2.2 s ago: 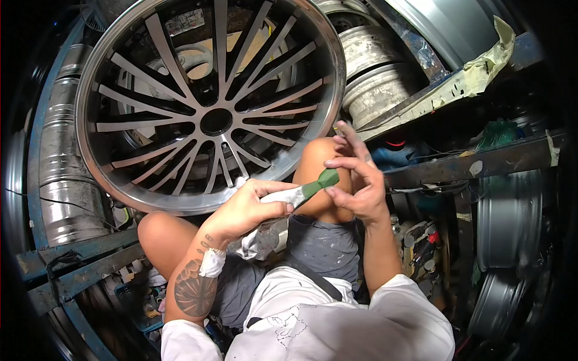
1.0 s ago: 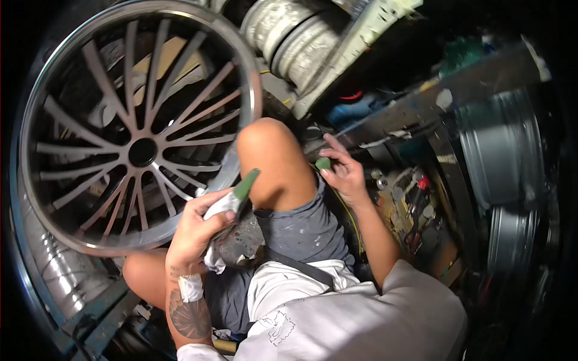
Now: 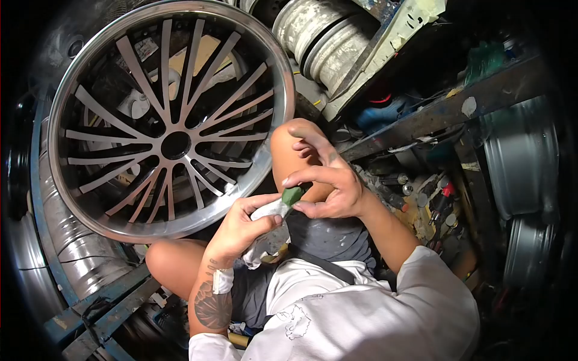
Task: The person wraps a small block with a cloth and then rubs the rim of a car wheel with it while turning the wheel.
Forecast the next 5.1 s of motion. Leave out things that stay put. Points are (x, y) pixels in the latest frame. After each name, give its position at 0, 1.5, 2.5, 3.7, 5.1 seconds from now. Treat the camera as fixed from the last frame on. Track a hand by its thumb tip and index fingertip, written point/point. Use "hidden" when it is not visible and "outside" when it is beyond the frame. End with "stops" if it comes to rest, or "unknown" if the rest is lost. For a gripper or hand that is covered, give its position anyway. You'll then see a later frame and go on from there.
cloth-wrapped block with green tip: (276, 208) (269, 205) (275, 206) (268, 190) (256, 148)
small green abrasive piece: (292, 194) (286, 186) (346, 165) hidden hidden
left hand: (278, 219)/(286, 199) (268, 220)/(276, 196) (270, 224)/(278, 199) (269, 203)/(265, 183) (265, 187)/(250, 186)
right hand: (299, 204)/(289, 185) (294, 190)/(286, 173) (352, 169)/(345, 150) (347, 218)/(341, 221) (260, 151)/(244, 123)

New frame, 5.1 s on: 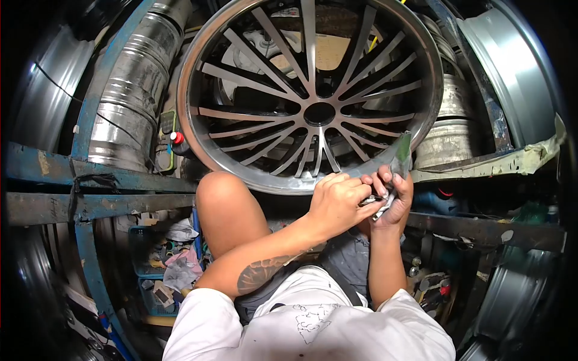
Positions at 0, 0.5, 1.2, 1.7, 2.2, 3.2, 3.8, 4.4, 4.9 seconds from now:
silver and black multi-spoke wheel: (319, 114) (319, 115) (313, 89) (312, 86) (314, 86) (317, 85) stops
cloth-wrapped block with green tip: (396, 173) (380, 175) (331, 175) (331, 169) (327, 166) (328, 160) (328, 160) (326, 163) (331, 162)
left hand: (380, 203)/(371, 194) outside outside/(218, 2) outside/(218, 4) outside outside/(219, 13) outside/(221, 2) (207, 2)/(213, 11) outside
right hand: (399, 178)/(395, 149) (381, 186)/(377, 152) (331, 180)/(331, 166) (333, 176)/(334, 160) (330, 177)/(330, 166) (333, 163)/(335, 161) (330, 166)/(331, 158) (329, 169)/(329, 164) (332, 166)/(336, 158)

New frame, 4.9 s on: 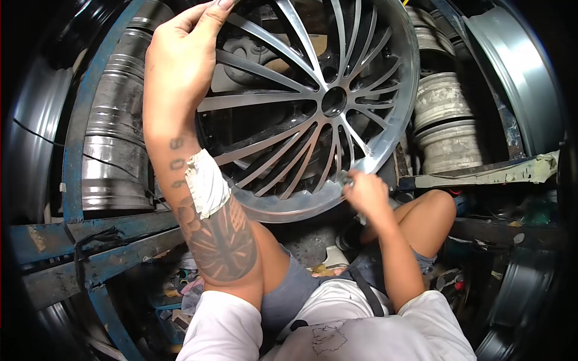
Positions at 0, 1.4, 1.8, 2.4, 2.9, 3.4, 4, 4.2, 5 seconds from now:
silver and black multi-spoke wheel: (334, 101) (326, 98) (332, 98) (336, 102) (340, 103) (344, 106) (350, 112) (350, 113) (348, 107)
cloth-wrapped block with green tip: (348, 181) (349, 179) (349, 178) (350, 174) (348, 177) (350, 181) (349, 179) (350, 176) (356, 173)
left hand: (230, 3)/(219, 4) outside/(211, 17) outside/(213, 8) (234, 6)/(224, 8) (236, 3)/(214, 13) (236, 4)/(211, 16) (246, 4)/(224, 14) (251, 14)/(236, 8) (241, 6)/(222, 13)
right hand: (350, 185)/(352, 176) (351, 192)/(352, 182) (352, 188)/(356, 184) (354, 181)/(355, 180) (349, 185)/(351, 185) (356, 193)/(354, 188) (354, 187)/(354, 187) (353, 183)/(354, 184) (360, 182)/(359, 175)

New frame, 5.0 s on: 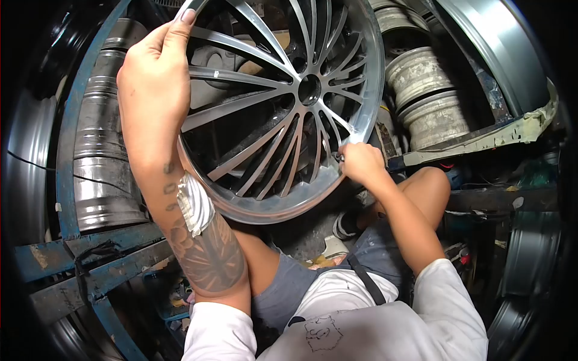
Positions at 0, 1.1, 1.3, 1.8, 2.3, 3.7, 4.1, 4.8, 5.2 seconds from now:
cloth-wrapped block with green tip: (340, 158) (336, 161) (336, 163) (343, 161) (352, 156) (347, 169) (337, 174) (335, 165) (333, 168)
left hand: (190, 14)/(179, 24) (194, 11)/(181, 21) (190, 13)/(181, 24) (187, 10)/(177, 25) (191, 13)/(178, 29) (196, 7)/(183, 30) (197, 7)/(185, 27) (206, 1)/(189, 18) (200, 0)/(188, 15)
right hand: (345, 166)/(343, 159) (342, 167)/(342, 167) (340, 176)/(339, 167) (347, 171)/(346, 162) (355, 165)/(352, 154) (347, 177)/(344, 168) (342, 182)/(344, 173) (338, 171)/(340, 167) (335, 178)/(338, 175)

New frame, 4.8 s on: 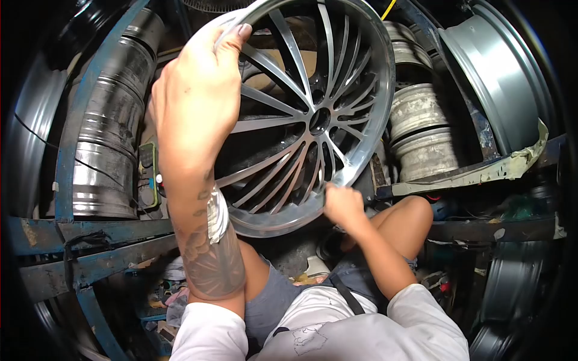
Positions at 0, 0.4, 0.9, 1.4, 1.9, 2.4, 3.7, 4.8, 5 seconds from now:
silver and black multi-spoke wheel: (320, 121) (320, 120) (317, 119) (315, 118) (313, 116) (314, 115) (308, 130) stops
cloth-wrapped block with green tip: (328, 189) (326, 191) (329, 190) (330, 189) (329, 185) (328, 186) (311, 202) (323, 216) (322, 217)
left hand: (251, 22)/(226, 30) (248, 20)/(226, 27) (243, 27)/(220, 37) (234, 25)/(212, 40) (228, 24)/(208, 40) (228, 25)/(210, 38) (212, 16)/(209, 12) unknown
right hand: (330, 195)/(332, 191) (327, 201)/(329, 198) (331, 203)/(331, 189) (337, 200)/(330, 187) (335, 192)/(330, 186) (335, 194)/(330, 189) (319, 214)/(313, 205) (327, 229)/(318, 218) unknown

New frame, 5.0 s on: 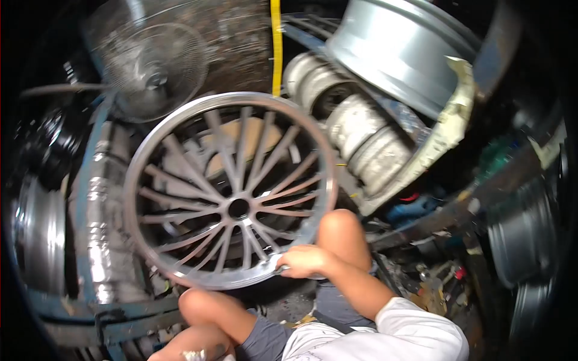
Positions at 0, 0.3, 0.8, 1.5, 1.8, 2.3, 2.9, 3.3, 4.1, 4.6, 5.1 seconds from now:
silver and black multi-spoke wheel: (238, 208) (238, 208) (238, 208) (238, 208) (238, 208) (241, 205) (239, 195) (239, 198) (237, 198) (230, 192) (233, 189)
cloth-wrapped block with green tip: (281, 267) (279, 269) (277, 271) (277, 269) (283, 263) (282, 259) (287, 245) (289, 243) (282, 246) (282, 236) (286, 233)

